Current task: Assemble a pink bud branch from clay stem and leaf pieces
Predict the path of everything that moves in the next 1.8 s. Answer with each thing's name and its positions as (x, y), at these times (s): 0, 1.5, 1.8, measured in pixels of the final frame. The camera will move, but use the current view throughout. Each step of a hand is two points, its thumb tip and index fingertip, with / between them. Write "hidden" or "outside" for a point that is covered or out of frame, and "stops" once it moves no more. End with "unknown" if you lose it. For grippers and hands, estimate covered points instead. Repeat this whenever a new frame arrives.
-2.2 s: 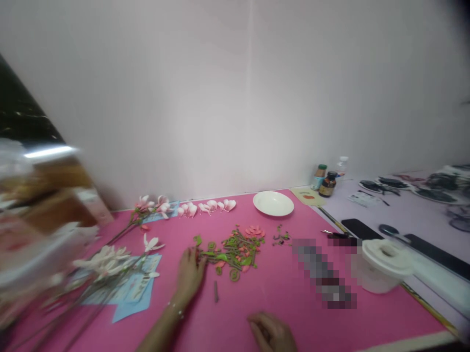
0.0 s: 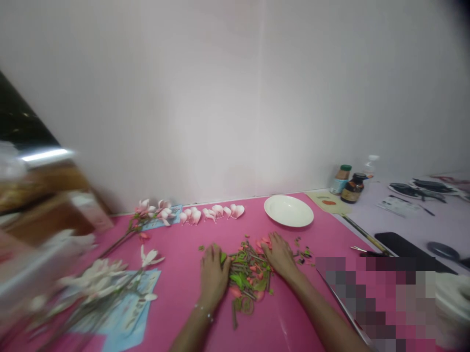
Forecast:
pile of clay stems, green leaves and pink buds: (248, 271) (238, 268) (244, 271)
left hand: (228, 258)/(220, 248) (240, 299)/(242, 277) (229, 284)/(235, 281)
right hand: (265, 244)/(270, 234) (256, 271)/(245, 262) (267, 267)/(262, 269)

